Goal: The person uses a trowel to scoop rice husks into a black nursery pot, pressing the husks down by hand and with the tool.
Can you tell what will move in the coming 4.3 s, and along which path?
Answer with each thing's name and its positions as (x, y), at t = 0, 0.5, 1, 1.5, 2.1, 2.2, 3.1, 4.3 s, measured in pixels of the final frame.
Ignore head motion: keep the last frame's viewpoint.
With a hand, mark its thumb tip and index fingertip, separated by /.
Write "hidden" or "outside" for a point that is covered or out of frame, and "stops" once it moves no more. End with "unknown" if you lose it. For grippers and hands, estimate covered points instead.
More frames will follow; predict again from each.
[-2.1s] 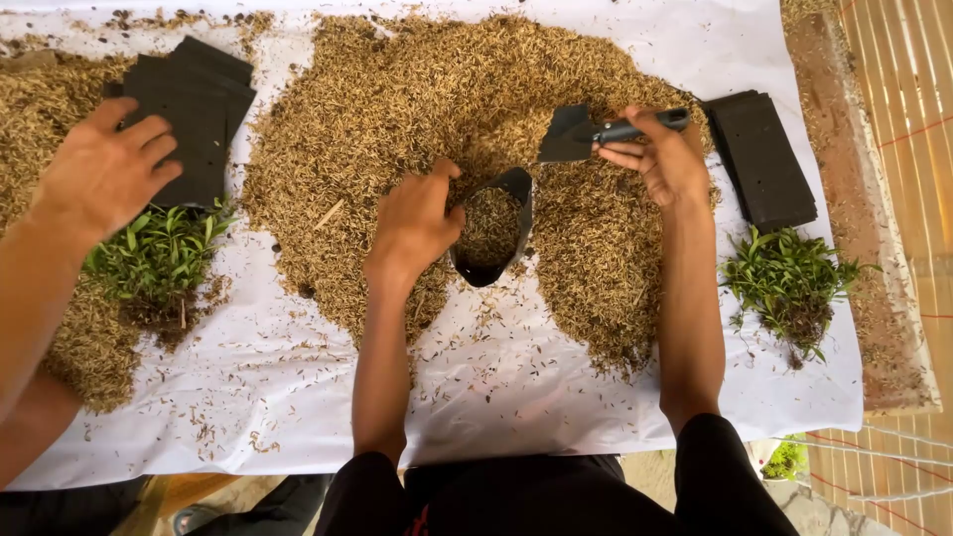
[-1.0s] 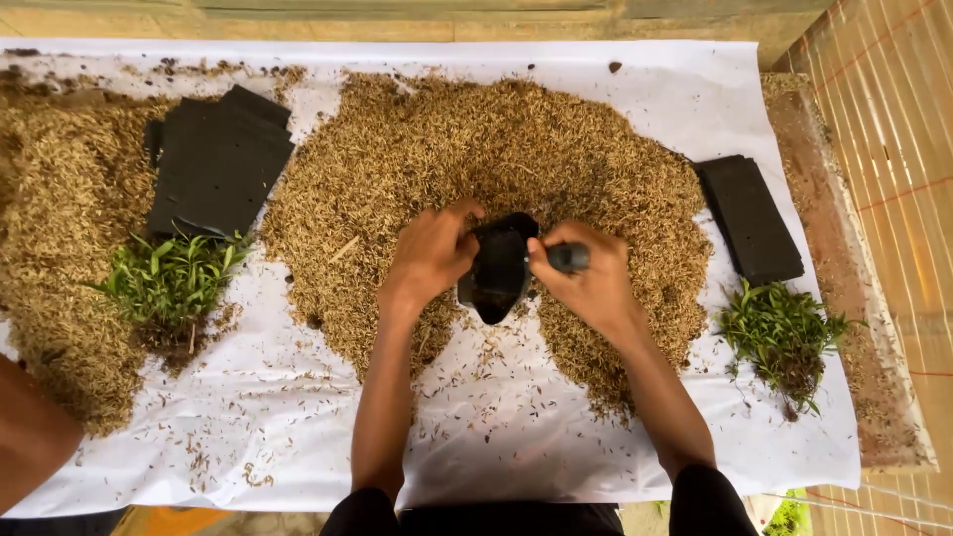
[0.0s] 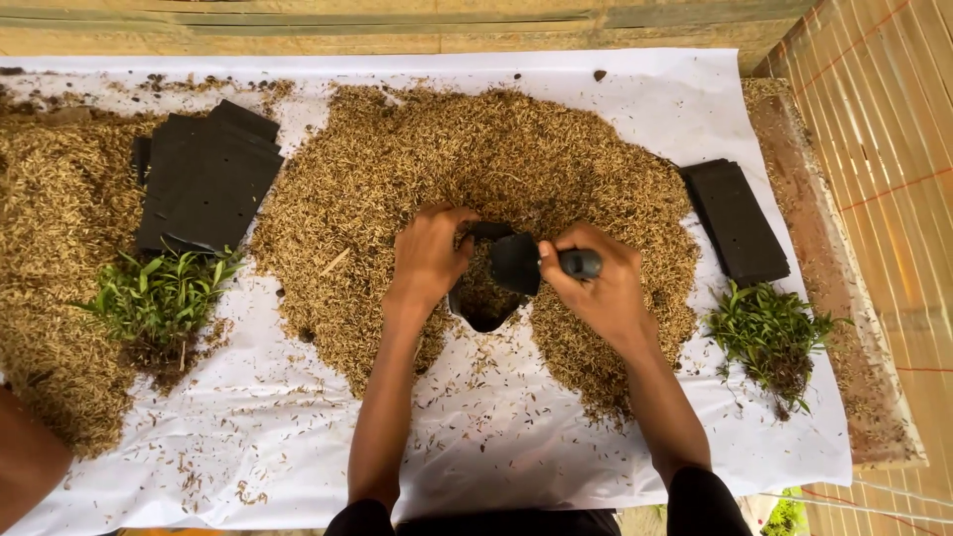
dark gray hand trowel: (538, 264) (527, 261) (534, 264) (539, 264) (537, 267) (538, 266) (512, 280) (525, 275)
left hand: (465, 245)/(476, 225) (461, 258)/(472, 230) (462, 264)/(468, 228) (467, 247)/(477, 228) (467, 248)/(477, 227) (465, 249)/(477, 228) (453, 288)/(468, 230) (456, 270)/(461, 235)
right hand: (545, 249)/(555, 263) (536, 247)/(541, 260) (533, 257)/(543, 262) (539, 246)/(550, 260) (534, 245)/(547, 260) (534, 243)/(550, 261) (509, 271)/(524, 279) (529, 260)/(540, 272)

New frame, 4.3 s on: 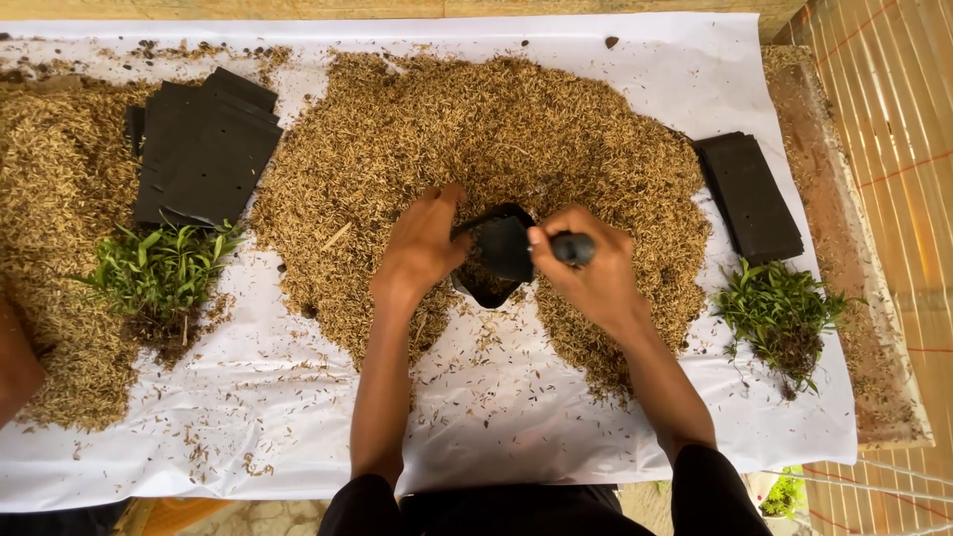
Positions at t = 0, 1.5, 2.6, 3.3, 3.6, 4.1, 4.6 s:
dark gray hand trowel: (532, 249) (524, 241) (622, 157) (601, 157) (620, 169) (586, 213) (563, 216)
left hand: (460, 245)/(464, 208) (467, 225)/(477, 206) (479, 227)/(481, 207) (473, 238)/(468, 223) (468, 230)/(464, 225) (462, 225)/(463, 222) (467, 220)/(467, 224)
right hand: (535, 233)/(547, 245) (523, 237)/(533, 237) (636, 148)/(639, 145) (638, 148)/(637, 150) (669, 146)/(662, 152) (626, 184)/(619, 187) (587, 192)/(582, 191)

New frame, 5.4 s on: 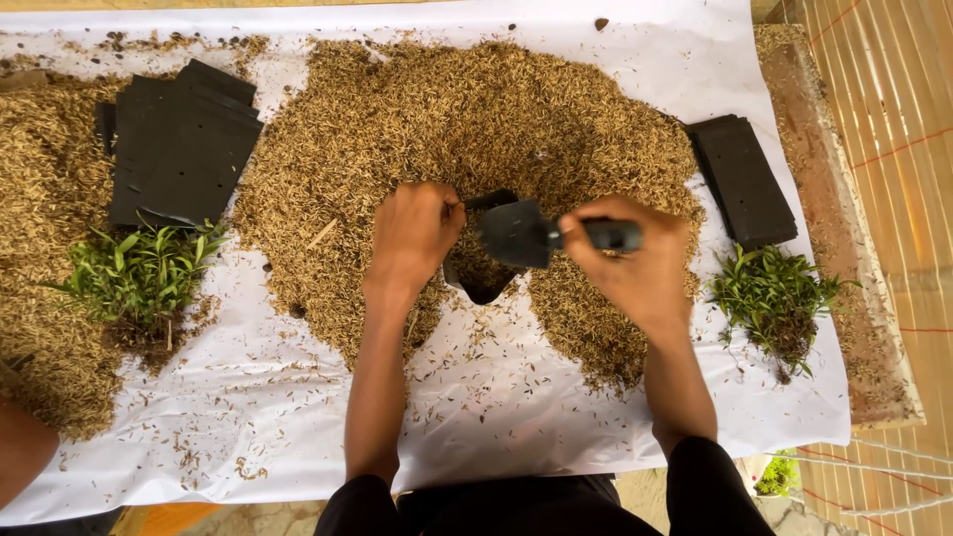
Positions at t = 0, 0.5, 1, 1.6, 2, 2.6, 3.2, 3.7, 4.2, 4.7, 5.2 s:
dark gray hand trowel: (548, 235) (533, 223) (521, 176) (513, 242) (521, 239) (512, 249) (502, 245) (512, 235) (479, 269) (495, 248) (498, 226)
left hand: (455, 215)/(456, 212) (451, 212)/(451, 209) (443, 156)/(438, 129) (511, 229)/(519, 210) (502, 303)/(491, 264) (497, 284)/(497, 290) (438, 281)/(456, 284) (432, 281)/(452, 278) (415, 270)/(437, 268) (423, 264)/(444, 268) (431, 252)/(460, 237)
right hand: (566, 222)/(567, 221) (538, 226)/(540, 219) (569, 215)/(575, 183) (514, 227)/(498, 195) (525, 224)/(509, 209) (514, 252)/(504, 242) (491, 244)/(483, 238) (503, 232)/(499, 220) (462, 258)/(455, 250) (486, 239)/(482, 231) (493, 224)/(490, 211)

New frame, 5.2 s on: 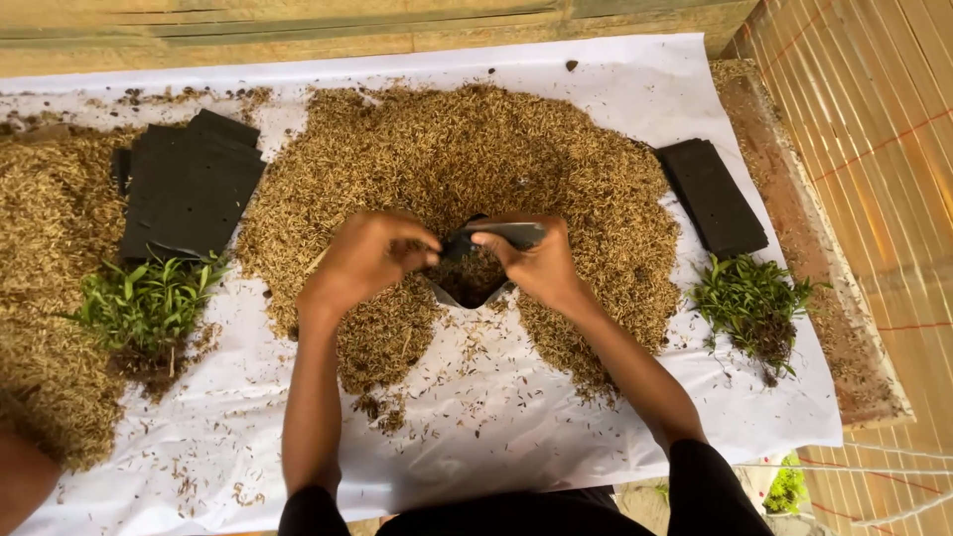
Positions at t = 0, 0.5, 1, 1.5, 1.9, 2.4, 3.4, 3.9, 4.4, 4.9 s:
dark gray hand trowel: (479, 238) (471, 231) (485, 224) (507, 210) (488, 224) (475, 242) (515, 238) (518, 243) (515, 251) (492, 239)
left hand: (419, 263)/(444, 249) (433, 247)/(427, 244) (453, 236)/(451, 229) (463, 238)/(462, 224) (452, 239)/(454, 225) (438, 237)/(453, 223) (439, 251)/(449, 222) (433, 249)/(446, 223) (441, 236)/(444, 233) (444, 232)/(444, 239)
right hand: (475, 236)/(472, 225) (468, 232)/(460, 222) (484, 221)/(474, 212) (503, 206)/(497, 197) (488, 222)/(474, 216) (475, 244)/(462, 239) (509, 238)/(502, 229) (510, 244)/(510, 232) (506, 252)/(503, 243) (494, 239)/(483, 233)

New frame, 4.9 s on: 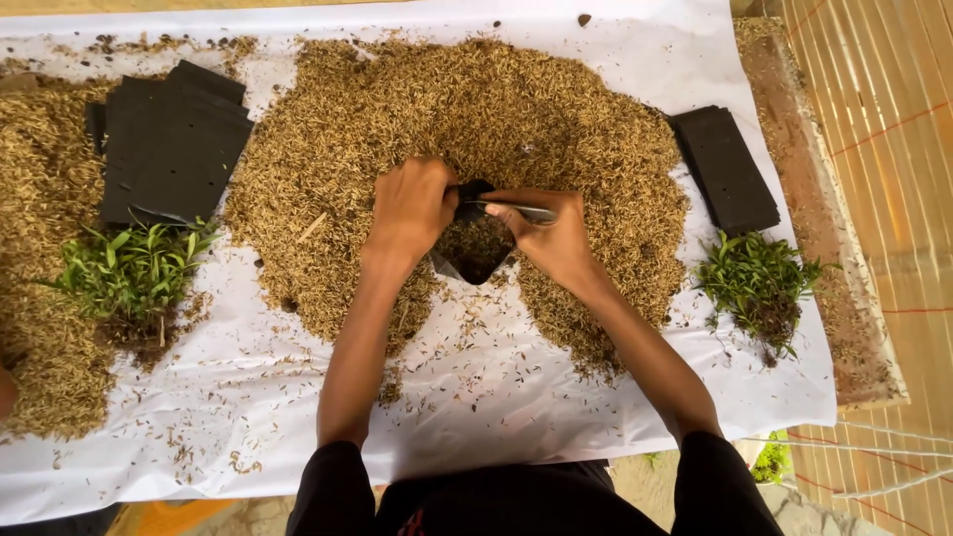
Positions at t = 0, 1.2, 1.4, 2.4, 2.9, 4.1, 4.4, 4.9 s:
dark gray hand trowel: (494, 208) (464, 223) (487, 201) (484, 204) (506, 217) (498, 222) (483, 225) (530, 193)
left hand: (443, 199)/(442, 206) (422, 211)/(431, 195) (433, 208)/(441, 195) (444, 198)/(451, 190) (446, 199)/(450, 192) (433, 198)/(439, 206) (435, 205)/(443, 203) (435, 215)/(443, 188)
right hand: (496, 209)/(484, 202) (460, 222)/(458, 210) (490, 203)/(483, 192) (499, 208)/(475, 197) (501, 216)/(499, 208) (497, 222)/(488, 212) (481, 223)/(470, 213) (522, 185)/(527, 179)

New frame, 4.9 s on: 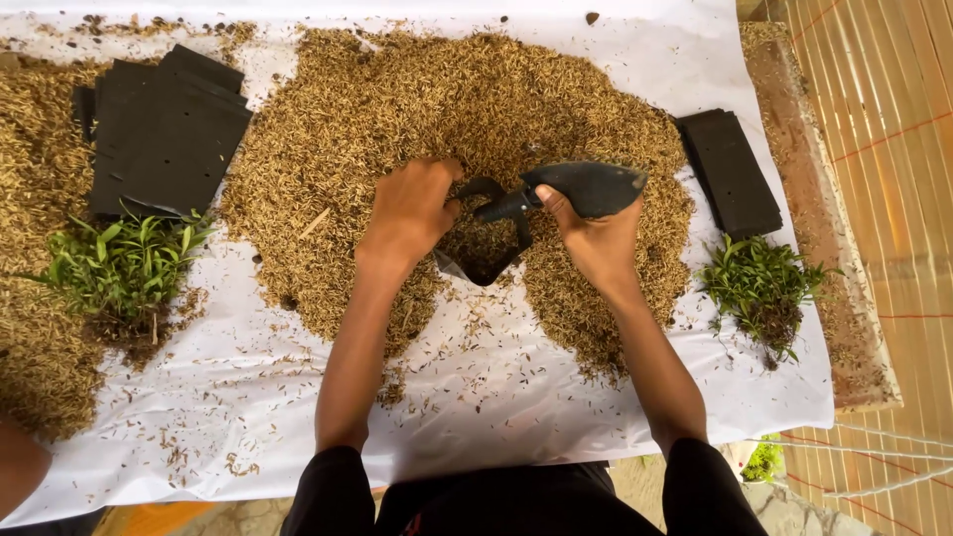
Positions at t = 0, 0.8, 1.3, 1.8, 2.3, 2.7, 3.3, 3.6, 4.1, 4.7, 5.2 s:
dark gray hand trowel: (548, 194) (582, 184) (640, 166) (546, 142) (599, 192) (597, 176) (545, 155) (548, 155) (564, 145) (567, 193) (546, 200)
left hand: (446, 214)/(455, 186) (470, 222)/(477, 161) (468, 213)/(466, 170) (463, 207)/(459, 170) (470, 211)/(465, 177) (469, 212)/(464, 182) (454, 222)/(438, 214) (449, 212)/(435, 221) (450, 217)/(434, 222) (446, 212)/(433, 217) (450, 208)/(438, 212)
right hand: (540, 185)/(546, 180) (564, 172)/(581, 159) (624, 160)/(630, 159) (542, 170)/(562, 139) (609, 213)/(616, 174) (618, 185)/(619, 176) (568, 141)/(563, 148) (582, 137)/(569, 146) (610, 127)/(591, 136) (619, 154)/(601, 167) (581, 175)/(571, 180)

